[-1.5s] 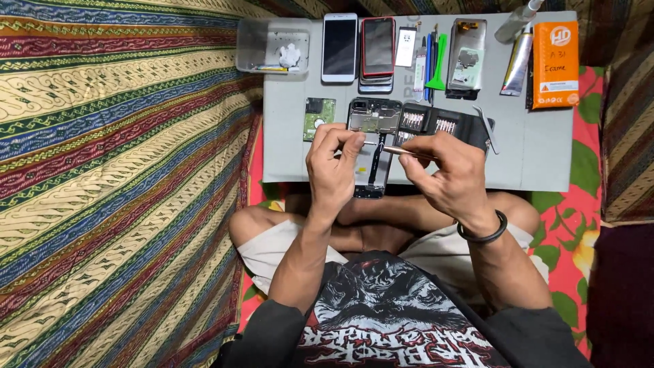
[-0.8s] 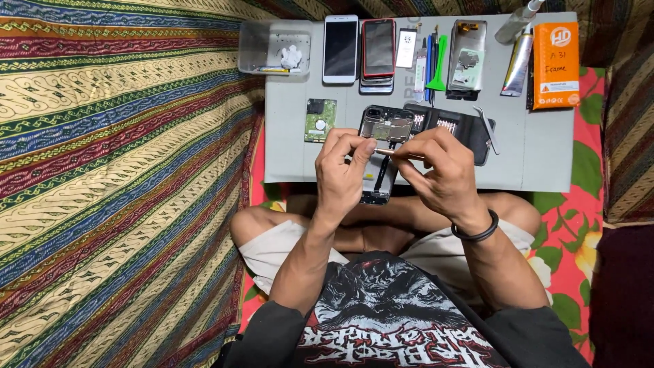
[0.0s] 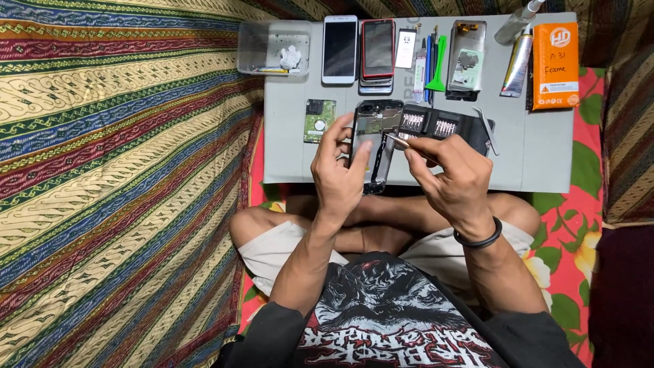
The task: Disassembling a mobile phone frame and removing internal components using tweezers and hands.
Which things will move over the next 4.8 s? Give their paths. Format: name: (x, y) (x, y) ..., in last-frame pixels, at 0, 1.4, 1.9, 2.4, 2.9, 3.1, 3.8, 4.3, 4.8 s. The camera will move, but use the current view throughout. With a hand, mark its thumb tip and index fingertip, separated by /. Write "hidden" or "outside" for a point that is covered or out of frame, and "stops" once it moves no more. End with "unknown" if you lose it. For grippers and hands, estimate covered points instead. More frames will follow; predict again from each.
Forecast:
opened phone frame with circuit board: (373, 146) (375, 141) (377, 139) (380, 143) (396, 177) (399, 182) stops
copper-colored precision screwdriver: (411, 147) (407, 144) (409, 144) (411, 148) (452, 138) (452, 142) (444, 141) stops
left hand: (364, 141)/(347, 113) (372, 144)/(367, 127) (376, 147)/(371, 127) (373, 153)/(369, 130) (386, 172)/(379, 142) (391, 178)/(383, 147) stops
right hand: (411, 147)/(409, 139) (405, 144)/(409, 139) (408, 145)/(412, 140) (409, 149)/(411, 146) (430, 152)/(438, 135) (433, 152)/(435, 148) (431, 147)/(432, 155) stops

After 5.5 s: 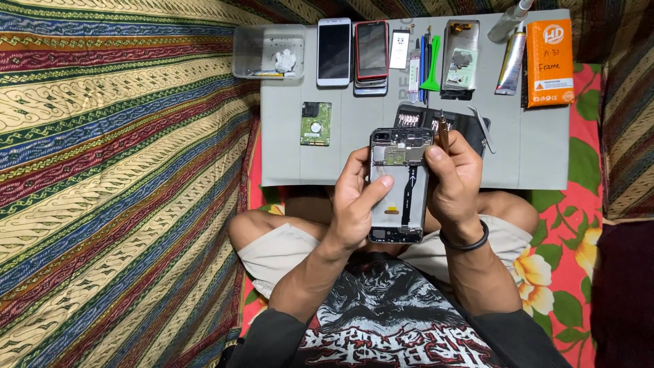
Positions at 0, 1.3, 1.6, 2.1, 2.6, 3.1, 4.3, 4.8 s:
opened phone frame with circuit board: (400, 184) (386, 183) (386, 176) (382, 164) (383, 166) (383, 167) (391, 187) (387, 167)
copper-colored precision screwdriver: (442, 138) (418, 162) (411, 169) (411, 165) (413, 170) (415, 169) (419, 161) (414, 159)
left hand: (391, 180)/(384, 149) (385, 159)/(393, 145) (385, 162)/(388, 137) (387, 162)/(390, 138) (390, 162)/(392, 141) (389, 160)/(393, 140) (387, 170)/(400, 141) (387, 170)/(395, 138)
right hand: (427, 145)/(430, 154) (417, 171)/(412, 150) (414, 177)/(404, 162) (421, 171)/(412, 158) (420, 168)/(411, 160) (418, 172)/(411, 159) (421, 163)/(424, 157) (419, 162)/(422, 156)

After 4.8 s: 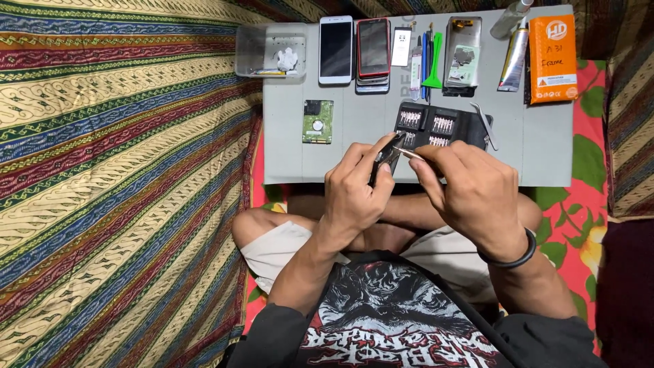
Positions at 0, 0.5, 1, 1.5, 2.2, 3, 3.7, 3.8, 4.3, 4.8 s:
opened phone frame with circuit board: (386, 164) (388, 162) (387, 160) (389, 161) (393, 180) (396, 162) (398, 181) (399, 183) (385, 178) (372, 176)
copper-colored precision screwdriver: (413, 155) (417, 155) (418, 154) (418, 155) (428, 149) (427, 144) (431, 144) (440, 141) (479, 116) (461, 118)
left hand: (386, 166)/(394, 134) (387, 166)/(397, 135) (385, 166)/(395, 134) (386, 165)/(397, 134) (389, 161)/(401, 147) (397, 167)/(402, 133) (396, 165)/(405, 142) (394, 163)/(404, 159) (370, 155)/(383, 151) (356, 157)/(367, 149)
right hand: (418, 158)/(421, 152) (414, 158)/(419, 144) (415, 158)/(418, 141) (416, 159)/(418, 143) (419, 149)/(421, 138) (405, 146)/(408, 146) (408, 147)/(414, 149) (418, 146)/(421, 147) (460, 122)/(463, 125) (450, 126)/(450, 127)

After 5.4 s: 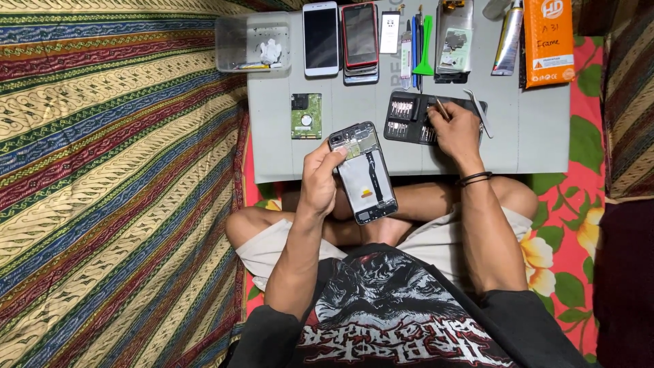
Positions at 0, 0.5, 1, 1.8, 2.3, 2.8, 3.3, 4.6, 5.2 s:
opened phone frame with circuit board: (363, 173) (397, 168) (414, 166) (417, 171) (417, 173) (416, 174) (415, 174) (410, 170) (408, 169)
copper-colored precision screwdriver: (442, 109) (435, 150) (470, 143) (479, 150) (478, 152) (478, 154) (477, 154) (465, 158) (462, 157)
left hand: (347, 154)/(357, 146) (384, 142)/(387, 116) (389, 171)/(390, 134) (386, 173)/(392, 139) (385, 174)/(392, 141) (386, 176)/(391, 143) (385, 176)/(393, 144) (383, 172)/(389, 141) (379, 170)/(384, 139)
right hand: (433, 114)/(432, 112) (419, 153)/(435, 152) (435, 153)/(455, 155) (443, 160)/(462, 159) (442, 161)/(461, 161) (441, 164)/(461, 164) (439, 164)/(460, 165) (442, 164)/(457, 159) (446, 166)/(453, 157)

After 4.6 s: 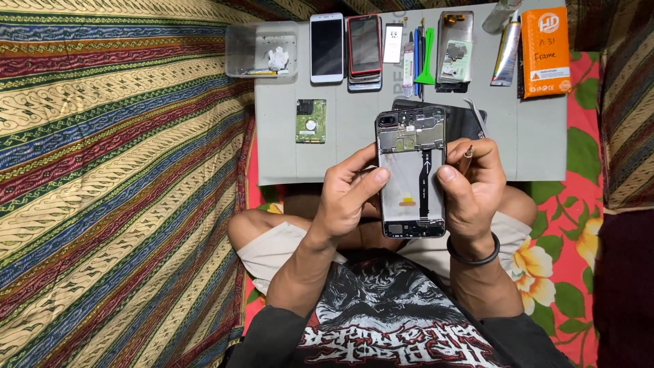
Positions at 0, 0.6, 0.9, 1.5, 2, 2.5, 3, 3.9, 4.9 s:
opened phone frame with circuit board: (412, 172) (410, 171) (408, 170) (407, 168) (408, 169) (383, 125) (390, 118) (393, 116) (394, 114)
copper-colored precision screwdriver: (466, 160) (463, 160) (463, 160) (462, 156) (463, 159) (442, 163) (450, 166) (457, 165) (451, 164)
left hand: (385, 173)/(391, 142) (381, 171)/(387, 141) (380, 171)/(385, 141) (380, 170)/(385, 139) (381, 169)/(385, 141) (354, 132)/(353, 100) (360, 124)/(357, 94) (363, 122)/(365, 89) (367, 121)/(364, 89)
right hand: (443, 166)/(458, 162) (447, 169)/(454, 160) (449, 169)/(454, 159) (449, 169)/(450, 159) (449, 169)/(450, 157) (432, 177)/(433, 153) (442, 179)/(443, 154) (448, 176)/(451, 155) (424, 179)/(451, 151)

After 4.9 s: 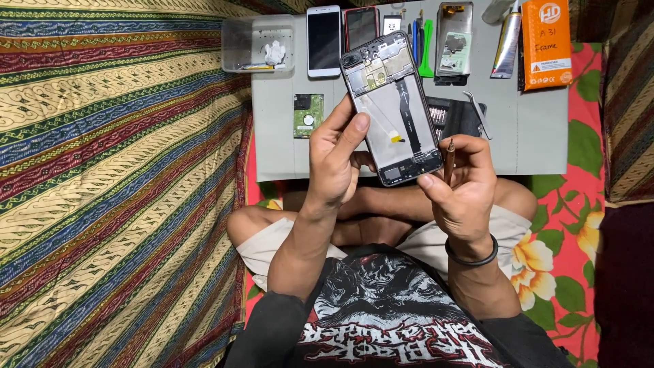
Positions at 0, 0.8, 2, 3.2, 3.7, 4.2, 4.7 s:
opened phone frame with circuit board: (391, 109) (393, 112) (404, 149) (387, 158) stops
copper-colored precision screwdriver: (450, 159) (452, 165) (453, 164) (435, 167) stops
left hand: (364, 116)/(361, 85) (364, 119)/(363, 89) (376, 149)/(379, 119) (386, 141)/(368, 94) (385, 143)/(369, 95) stops
right hand: (422, 174)/(449, 146) (427, 178)/(457, 160) (436, 174)/(456, 163) (418, 175)/(435, 166) stops

